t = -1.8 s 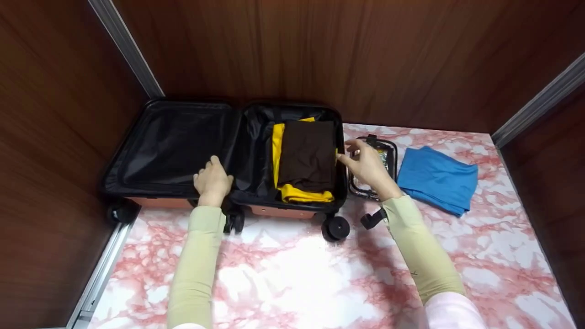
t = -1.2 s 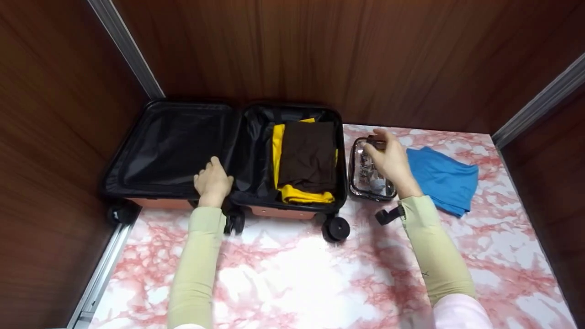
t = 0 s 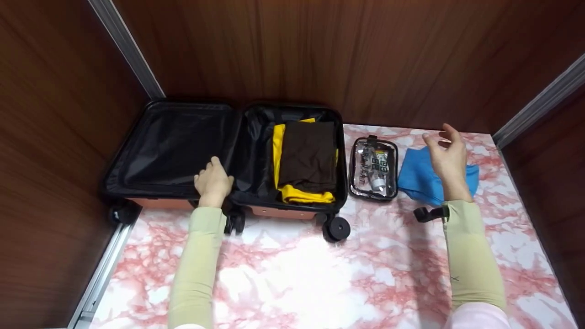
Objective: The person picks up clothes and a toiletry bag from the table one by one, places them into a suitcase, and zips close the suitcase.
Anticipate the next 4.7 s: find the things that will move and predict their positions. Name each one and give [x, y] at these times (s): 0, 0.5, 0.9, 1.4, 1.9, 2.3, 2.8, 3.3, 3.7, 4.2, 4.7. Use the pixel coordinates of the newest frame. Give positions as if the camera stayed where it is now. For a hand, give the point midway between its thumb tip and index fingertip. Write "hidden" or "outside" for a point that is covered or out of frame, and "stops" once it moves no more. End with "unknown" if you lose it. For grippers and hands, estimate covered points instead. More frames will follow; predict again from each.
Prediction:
right hand: [441, 126] [460, 129] [474, 136] [485, 151] [488, 170] [487, 182] [471, 195] [464, 200] stops

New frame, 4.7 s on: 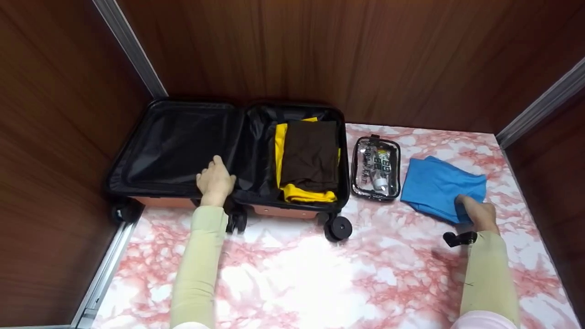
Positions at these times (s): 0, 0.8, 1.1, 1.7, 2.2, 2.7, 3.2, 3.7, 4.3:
folded blue garment: [442, 188] [448, 193] [453, 192] [448, 191] [449, 186] [452, 183] [456, 177] [459, 169] [457, 156]
right hand: [467, 201] [478, 201] [484, 201] [475, 198] [469, 188] [469, 178] [473, 172] [479, 164] [474, 152]

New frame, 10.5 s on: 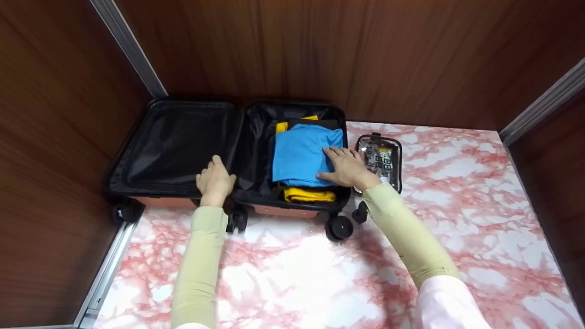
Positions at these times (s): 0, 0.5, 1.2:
right hand: [325, 158] [335, 142] [357, 131]

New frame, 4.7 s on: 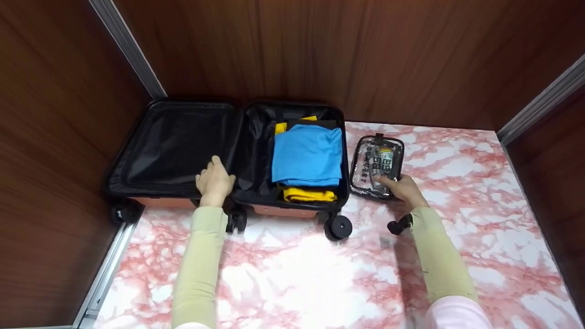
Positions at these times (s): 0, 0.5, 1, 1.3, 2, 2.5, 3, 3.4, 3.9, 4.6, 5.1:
clear toiletry bag with black trim: [377, 166] [378, 166] [379, 166] [379, 166] [381, 165] [385, 161] [391, 153] [388, 146] [388, 141] [372, 135] [364, 134]
right hand: [385, 176] [388, 174] [390, 173] [391, 173] [393, 170] [397, 167] [402, 157] [399, 151] [401, 145] [383, 144] [377, 144]

